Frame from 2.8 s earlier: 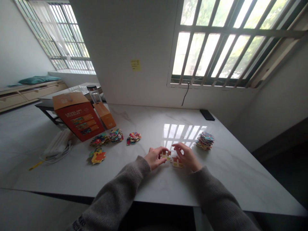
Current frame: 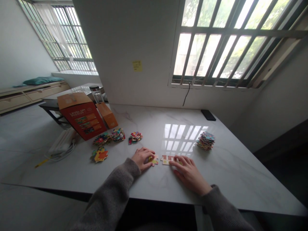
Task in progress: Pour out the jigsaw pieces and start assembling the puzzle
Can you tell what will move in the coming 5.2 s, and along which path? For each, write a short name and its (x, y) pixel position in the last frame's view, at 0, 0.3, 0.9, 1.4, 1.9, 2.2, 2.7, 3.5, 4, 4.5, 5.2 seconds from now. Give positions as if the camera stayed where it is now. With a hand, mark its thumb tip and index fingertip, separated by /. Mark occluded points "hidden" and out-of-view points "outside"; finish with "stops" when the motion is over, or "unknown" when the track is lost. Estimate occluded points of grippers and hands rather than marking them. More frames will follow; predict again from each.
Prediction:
red and pink puzzle piece: hidden hidden hidden (138, 137) (157, 143) (158, 140) (151, 141) (152, 141) stops
red patterned puzzle piece: hidden hidden hidden hidden hidden hidden (130, 134) (136, 134) (161, 135) (166, 138) (166, 138)
left hand: (152, 163)/(153, 159) (145, 150)/(147, 147) (139, 136)/(137, 132) (141, 139)/(139, 133) (155, 143)/(157, 139) (150, 140)/(152, 140) (132, 133)/(133, 131) (134, 135)/(136, 132) (146, 144)/(150, 142) (149, 147)/(155, 145) (145, 144)/(150, 141)
right hand: (176, 170)/(170, 163) (176, 171)/(170, 163) (176, 170)/(171, 162) (177, 168)/(171, 157) (161, 141)/(159, 136) (158, 138)/(155, 136) (153, 139)/(151, 137) (140, 136)/(137, 130) (162, 134)/(162, 133) (170, 137)/(169, 138) (171, 137)/(169, 138)

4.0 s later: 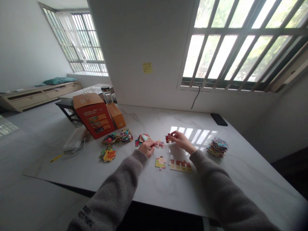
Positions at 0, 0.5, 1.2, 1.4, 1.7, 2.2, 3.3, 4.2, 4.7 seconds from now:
red patterned puzzle piece: (169, 139) (174, 142) (174, 142) (175, 142) (175, 142) (172, 139) (164, 140) stops
left hand: (153, 147)/(158, 145) (156, 150)/(162, 149) (152, 147)/(158, 143) (157, 150)/(161, 146) (154, 147)/(159, 143) (157, 150)/(161, 146) stops
right hand: (170, 137)/(170, 137) (178, 141)/(177, 142) (179, 141)/(177, 141) (179, 141)/(178, 141) (179, 141)/(177, 141) (177, 138)/(175, 138) (165, 141)/(162, 139) (167, 142)/(162, 142) (166, 148)/(163, 142)

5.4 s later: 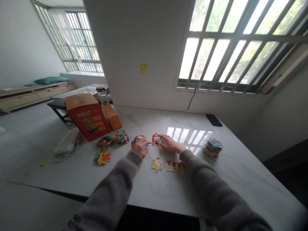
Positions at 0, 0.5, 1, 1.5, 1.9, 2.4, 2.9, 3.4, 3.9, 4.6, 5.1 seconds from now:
mint green and red puzzle piece: hidden hidden hidden hidden hidden (142, 140) (144, 144) (161, 152) (163, 147) (168, 134) (156, 130)
left hand: (147, 145)/(151, 144) (150, 148)/(155, 146) (151, 148)/(155, 147) (145, 143)/(148, 141) (140, 140)/(141, 135) (141, 143)/(142, 141) (141, 146)/(142, 140) (156, 158)/(162, 152) (160, 148)/(159, 145) (157, 145)/(158, 139) (158, 144)/(158, 139)
right hand: (161, 144)/(158, 136) (173, 152)/(170, 144) (190, 150)/(191, 144) (194, 151)/(194, 145) (180, 152)/(177, 144) (179, 153)/(177, 143) (180, 153)/(177, 142) (166, 148)/(164, 140) (167, 147)/(166, 143) (170, 134)/(171, 133) (159, 129)/(158, 128)

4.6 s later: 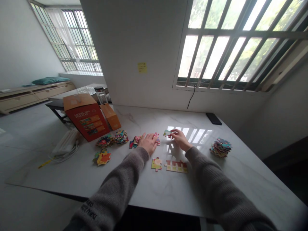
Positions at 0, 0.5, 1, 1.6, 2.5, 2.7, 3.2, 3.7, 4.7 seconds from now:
mint green and red puzzle piece: (167, 133) (155, 129) (156, 130) stops
yellow and brown puzzle piece: hidden hidden hidden hidden (142, 141) (142, 142) (155, 143) (161, 151) (162, 159)
left hand: (157, 144)/(158, 138) (157, 144)/(157, 138) (158, 144)/(158, 137) (157, 144)/(157, 137) (133, 138)/(136, 137) (133, 138)/(136, 138) (145, 144)/(148, 143) (161, 151)/(157, 152) (160, 162)/(160, 155)
right hand: (170, 134)/(170, 132) (159, 129)/(157, 128) (159, 130)/(156, 128) (157, 131)/(156, 129) (145, 144)/(142, 135) (142, 148)/(140, 137) (157, 146)/(152, 135) (166, 150)/(164, 141) (172, 161)/(167, 161)

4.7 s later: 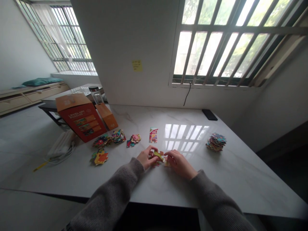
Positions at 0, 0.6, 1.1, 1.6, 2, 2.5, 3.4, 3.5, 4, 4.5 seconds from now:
yellow-green and peach puzzle piece: (155, 163) (153, 161) (150, 162) (146, 160) (144, 158) (143, 159) (150, 155) (150, 154) (153, 148) (153, 150)
yellow and brown puzzle piece: (159, 156) (162, 158) (160, 162) (155, 162) (155, 163) (155, 162) (160, 157) stops
left hand: (158, 159)/(158, 152) (154, 156)/(155, 150) (145, 165)/(149, 163) (142, 164)/(145, 162) (143, 160)/(141, 159) (137, 162)/(142, 155) (147, 158)/(150, 153) (148, 157)/(151, 151) (152, 152)/(153, 149) (152, 154)/(152, 151)
right hand: (169, 157)/(165, 158) (166, 164)/(162, 158) (165, 167)/(161, 164) (161, 168)/(157, 163) (160, 169)/(158, 163) (160, 168)/(159, 163) (165, 163)/(163, 158) stops

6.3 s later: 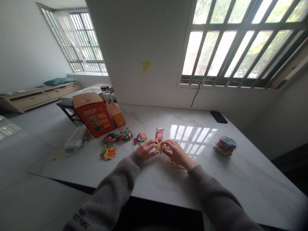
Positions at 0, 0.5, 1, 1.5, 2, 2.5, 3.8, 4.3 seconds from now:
yellow and brown puzzle piece: (163, 147) (163, 148) (167, 146) (169, 145) (169, 145) (170, 141) hidden hidden
left hand: (158, 152)/(158, 148) (156, 155)/(157, 151) (153, 152)/(155, 149) (155, 157)/(156, 154) (154, 157)/(155, 154) (154, 157)/(155, 153) (154, 145)/(158, 141) (155, 146)/(158, 143)
right hand: (163, 151)/(161, 145) (164, 154)/(162, 151) (172, 149)/(169, 147) (173, 148)/(169, 141) (172, 149)/(172, 144) (171, 143)/(171, 135) (161, 149)/(158, 146) (163, 148)/(158, 145)

